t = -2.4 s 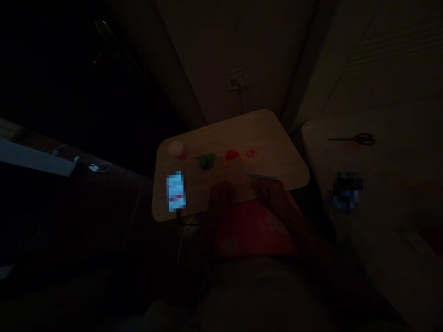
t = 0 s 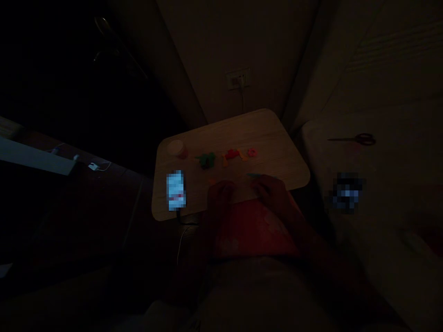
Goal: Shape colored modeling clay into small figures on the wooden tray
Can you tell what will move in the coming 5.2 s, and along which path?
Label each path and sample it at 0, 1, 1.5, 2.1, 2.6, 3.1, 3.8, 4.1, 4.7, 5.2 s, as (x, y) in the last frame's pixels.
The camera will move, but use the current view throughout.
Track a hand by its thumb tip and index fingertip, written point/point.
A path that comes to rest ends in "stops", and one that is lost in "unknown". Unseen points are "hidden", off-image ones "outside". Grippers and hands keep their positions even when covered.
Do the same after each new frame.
left hand: (231, 183)/(234, 189) (235, 182)/(234, 183) (236, 185)/(237, 188) (239, 190)/(234, 192) (230, 182)/(231, 193) (232, 183)/(226, 199) (237, 184)/(232, 189) (233, 182)/(233, 190) (238, 187)/(235, 191) (229, 180)/(231, 192)
right hand: (253, 184)/(250, 186) (255, 182)/(250, 180) (254, 184)/(250, 185) (253, 185)/(255, 187) (256, 182)/(253, 186) (255, 183)/(257, 192) (254, 183)/(254, 181) stops

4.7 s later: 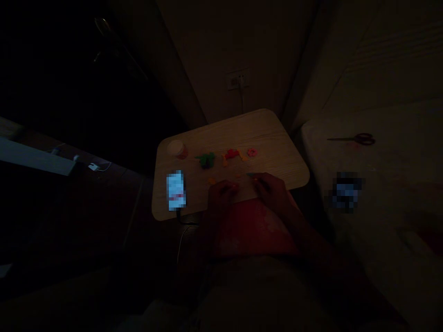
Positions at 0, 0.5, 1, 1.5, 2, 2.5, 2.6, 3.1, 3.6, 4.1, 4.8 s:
left hand: (237, 186)/(235, 190) (229, 180)/(231, 192) (226, 181)/(225, 196) (237, 183)/(233, 183) (239, 186)/(239, 187) (243, 191)/(234, 193) (243, 191)/(233, 192) (238, 186)/(240, 188) (234, 181)/(236, 175) (238, 186)/(240, 190) (242, 190)/(236, 193)
right hand: (255, 181)/(250, 180) (255, 181)/(251, 180) (255, 182)/(250, 186) (255, 182)/(250, 182) (258, 180)/(250, 178) (253, 185)/(254, 187) (251, 186)/(255, 188) (253, 183)/(250, 180) (256, 182)/(250, 177) (253, 186)/(251, 187) (255, 183)/(253, 186)

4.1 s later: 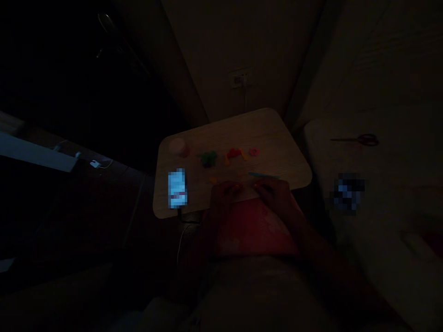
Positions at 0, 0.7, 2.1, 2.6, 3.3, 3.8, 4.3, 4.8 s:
left hand: (240, 186)/(242, 190) (243, 189)/(237, 192) (239, 184)/(240, 183) (240, 186)/(242, 182) (243, 188)/(242, 180) (245, 187)/(245, 185) (247, 187)/(247, 188) (246, 189)/(246, 191)
right hand: (254, 185)/(253, 186) (256, 183)/(254, 186) (255, 182)/(252, 181) (255, 183)/(254, 181) (254, 185)/(252, 182) (249, 188)/(247, 185) (251, 188)/(247, 188) (249, 191)/(246, 193)

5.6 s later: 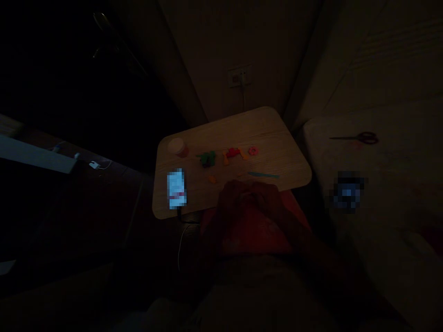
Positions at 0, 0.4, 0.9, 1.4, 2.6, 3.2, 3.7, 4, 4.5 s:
left hand: (251, 197)/(250, 190) (246, 192)/(246, 196) (249, 193)/(250, 195) (249, 195)/(248, 201) (247, 192)/(245, 192) (247, 193)/(244, 190) stops
right hand: (250, 189)/(248, 198) (256, 185)/(254, 200) (257, 181)/(260, 195) (257, 181)/(260, 195) (250, 190)/(248, 189) stops

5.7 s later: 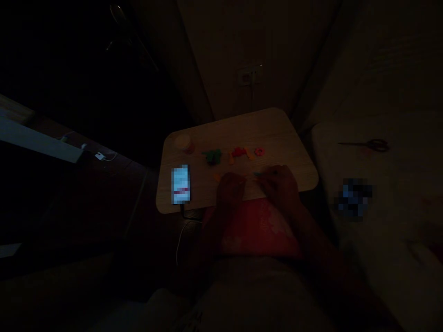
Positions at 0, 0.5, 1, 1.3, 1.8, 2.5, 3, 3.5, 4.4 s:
light blue sculpting tool: (259, 174) (261, 175) (262, 176) (261, 175) (258, 180) (259, 179) (259, 178) (266, 172) (269, 172)
left hand: (246, 183)/(247, 182) (260, 203)/(265, 189) (260, 206)/(264, 187) (260, 206)/(262, 187) (258, 206)/(263, 188) (257, 206)/(262, 188) (259, 206)/(264, 186) stops
right hand: (259, 180)/(258, 180) (270, 178)/(268, 174) (271, 179)/(268, 178) (270, 182)/(265, 180) (263, 187)/(259, 188) (265, 185)/(263, 186) (267, 183)/(265, 182) (273, 177)/(269, 175) (276, 179)/(275, 178)

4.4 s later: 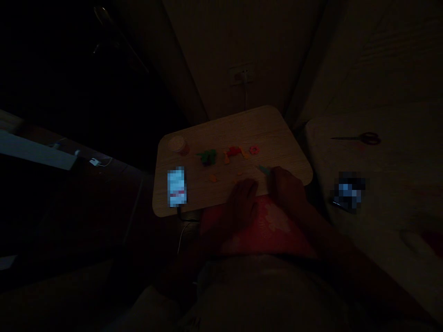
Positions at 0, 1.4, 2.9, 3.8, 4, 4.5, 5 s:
light blue sculpting tool: (265, 170) (260, 184) (268, 184) (270, 182) (266, 182) (262, 184) (260, 184)
left hand: (258, 204)/(260, 183) (258, 203)/(262, 185) (255, 200)/(258, 183) (251, 185)/(256, 181) (252, 190)/(258, 181) (259, 199)/(263, 185) (258, 199)/(262, 185)
right hand: (272, 177)/(271, 175) (260, 197)/(260, 198) (268, 193)/(268, 196) (270, 192)/(272, 196) (268, 193)/(269, 196) (262, 194)/(263, 197) (262, 194)/(259, 195)

